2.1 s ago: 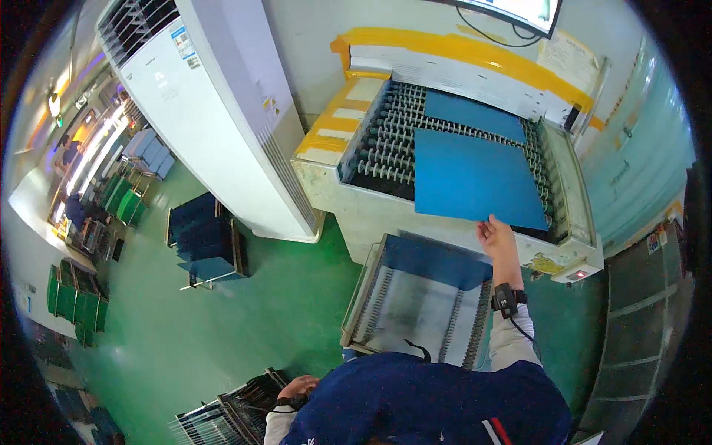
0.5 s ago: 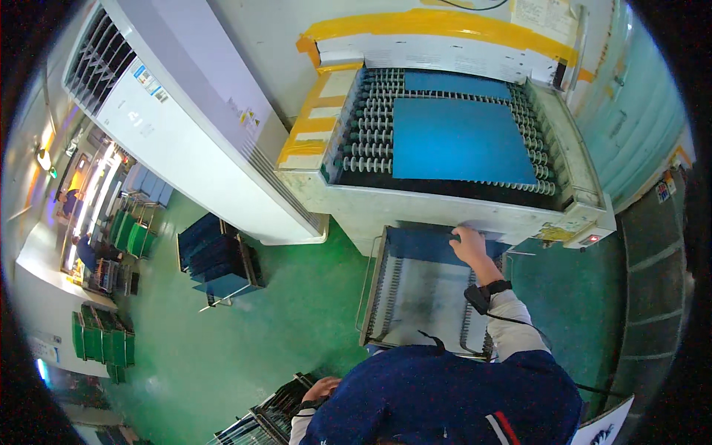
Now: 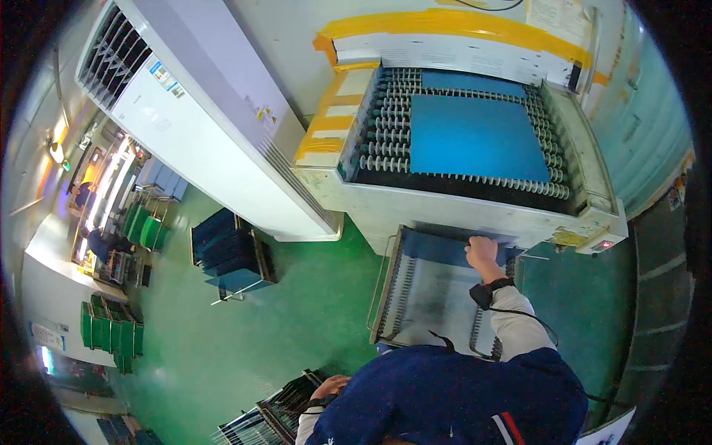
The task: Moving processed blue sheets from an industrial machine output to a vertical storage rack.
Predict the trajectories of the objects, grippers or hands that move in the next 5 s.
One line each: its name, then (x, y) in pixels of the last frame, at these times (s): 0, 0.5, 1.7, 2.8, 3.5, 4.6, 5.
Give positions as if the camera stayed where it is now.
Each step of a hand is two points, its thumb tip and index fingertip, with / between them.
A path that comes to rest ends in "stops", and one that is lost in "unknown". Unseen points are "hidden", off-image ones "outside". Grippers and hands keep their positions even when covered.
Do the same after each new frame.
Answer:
blue sheet: (451, 249) (450, 249) (450, 248) (451, 249) (452, 250) (468, 233) (436, 205)
right hand: (468, 249)/(473, 247) (469, 249)/(474, 246) (469, 249)/(473, 247) (468, 250)/(472, 247) (467, 250)/(473, 247) (492, 234)/(503, 230) (498, 220)/(497, 218)

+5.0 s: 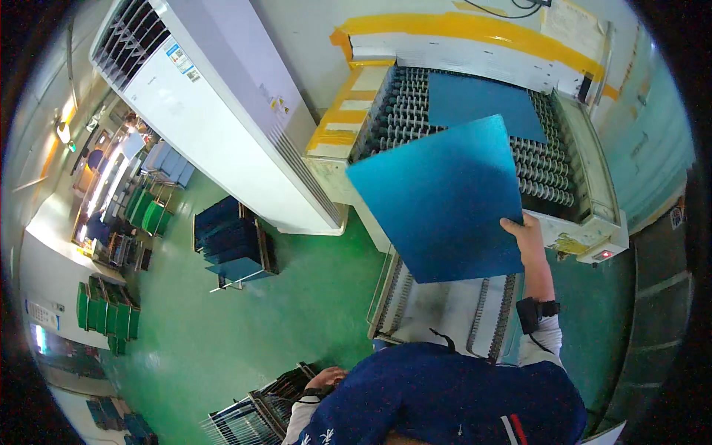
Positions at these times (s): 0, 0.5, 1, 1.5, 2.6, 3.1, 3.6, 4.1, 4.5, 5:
blue sheet: (445, 202) (497, 178) (499, 181) (492, 174) (495, 167) (495, 163) (495, 160) (478, 143) stops
slotted metal rack: (443, 309) (443, 309) (443, 309) (443, 309) (443, 309) (443, 309) (443, 309) (443, 309) (443, 309) (435, 296)
right hand: (504, 221)/(503, 220) (517, 219)/(514, 217) (505, 223)/(503, 224) (487, 220)/(484, 225) (491, 208)/(488, 212) (490, 204)/(486, 210) (490, 202)/(481, 209) (479, 219)/(471, 226) (456, 328)/(460, 339) (454, 359)/(459, 371)

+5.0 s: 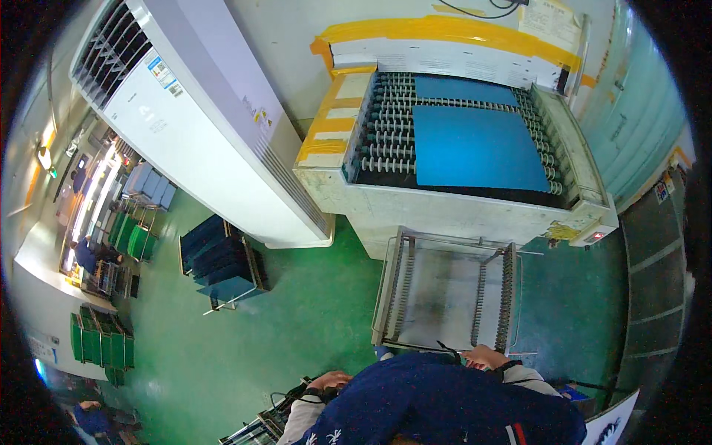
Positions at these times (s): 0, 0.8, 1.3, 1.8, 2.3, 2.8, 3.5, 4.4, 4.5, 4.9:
slotted metal rack: (447, 295) (444, 294) (445, 298) (449, 306) (452, 304) (438, 301) (439, 303) (439, 308) (430, 312) (356, 335)
left hand: (349, 378)/(350, 379) (384, 316)/(379, 312) (391, 321)/(381, 319) (390, 343)/(380, 342) (396, 344)/(382, 340) (397, 343)/(385, 337) (396, 349)/(383, 342) (393, 320)/(383, 320) (389, 324)/(378, 321) (338, 345)/(333, 345)
right hand: (462, 355)/(468, 366) (467, 363)/(473, 364) (466, 359)/(470, 366) (478, 318)/(484, 319) (475, 252)/(480, 248) (476, 252)/(479, 247) (466, 243)/(467, 239) (516, 283)/(519, 281) (508, 287)/(514, 288) (463, 292)/(470, 307)

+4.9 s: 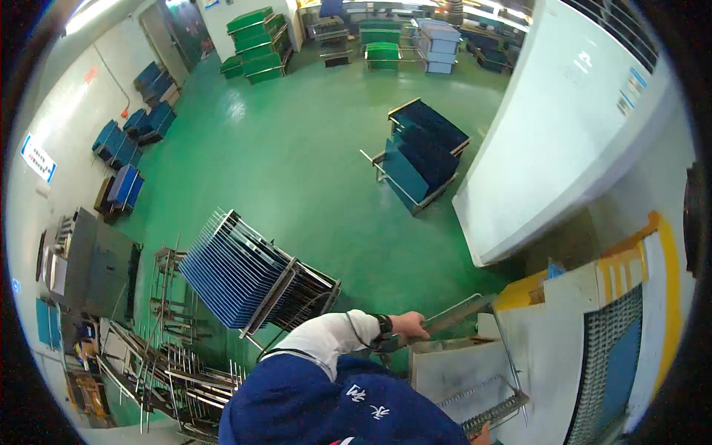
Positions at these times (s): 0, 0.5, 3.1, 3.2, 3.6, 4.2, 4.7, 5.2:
slotted metal rack: (462, 367) (430, 295) (221, 140) (219, 142) (188, 154) (164, 179) (146, 214) (137, 233)
left hand: (426, 338)/(419, 330) (369, 290)/(363, 291) (211, 158)/(209, 166) (209, 159)/(207, 168) (178, 175)/(177, 183) (158, 199)/(158, 205) (141, 246)/(140, 254) (131, 258)/(131, 267)
right hand: (489, 424)/(472, 431) (510, 334)/(507, 340) (249, 101)/(255, 103) (246, 103)/(252, 104) (211, 113)/(218, 113) (178, 140)/(183, 137) (154, 179)/(158, 177) (140, 204)/(143, 202)

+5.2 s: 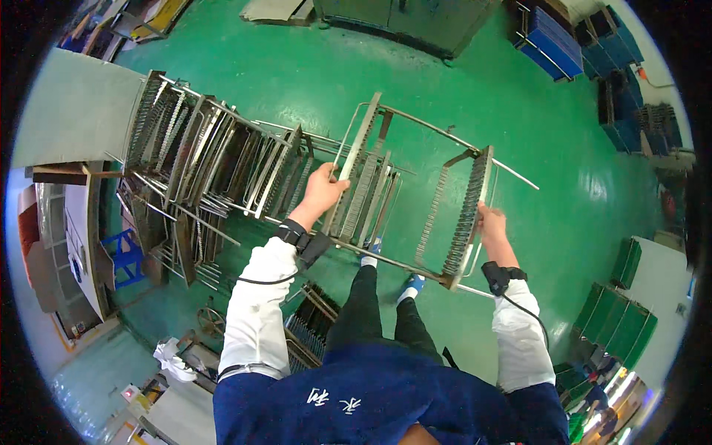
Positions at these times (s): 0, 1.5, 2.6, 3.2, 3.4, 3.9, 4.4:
slotted metal rack: (412, 195) (369, 192) hidden hidden hidden hidden hidden
left hand: (347, 184)/(334, 168) (327, 214)/(323, 194) (478, 298)/(476, 292) (516, 279)/(515, 282) (513, 319)/(510, 314) (476, 367)/(475, 361) (450, 386)/(451, 380)
right hand: (481, 202)/(482, 212) (419, 262)/(422, 265) (411, 388)/(407, 387) (394, 361)/(391, 359) (387, 352)/(384, 348) (365, 365)/(363, 360) (357, 382)/(355, 375)

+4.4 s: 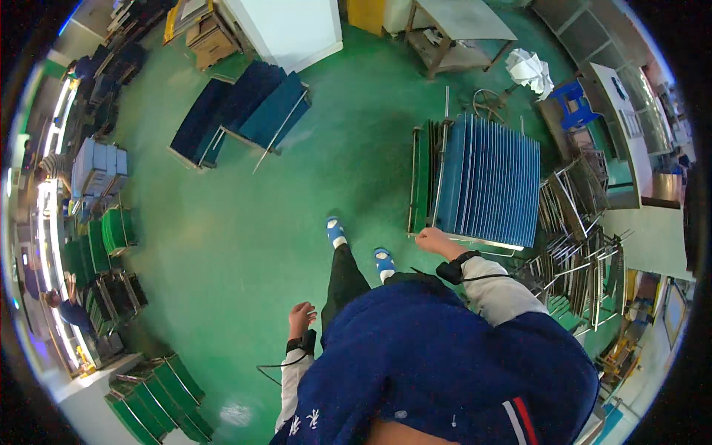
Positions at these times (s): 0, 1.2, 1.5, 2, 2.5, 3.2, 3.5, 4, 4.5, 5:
metal rack of dark blue sheets: (266, 108) (266, 108) (266, 108) (266, 108) (266, 108) (266, 108) (266, 108) (265, 111) (269, 104) (278, 88)
left hand: (307, 303)/(307, 302) (343, 150)/(341, 154) (332, 151)/(330, 154) (274, 142)/(274, 147) (236, 131)/(240, 136) (220, 131)/(231, 139) (219, 136)/(232, 143) (230, 140)/(239, 141) (233, 134)/(242, 134) (231, 112)/(240, 116)
right hand: (417, 241)/(421, 242) (436, 260)/(434, 264) (424, 269)/(425, 273) (402, 175)/(409, 183) (363, 99)/(363, 101) (299, 58)/(304, 60) (287, 63)/(295, 67) (286, 74)/(288, 80) (290, 67)/(288, 73) (322, 47)/(317, 57)

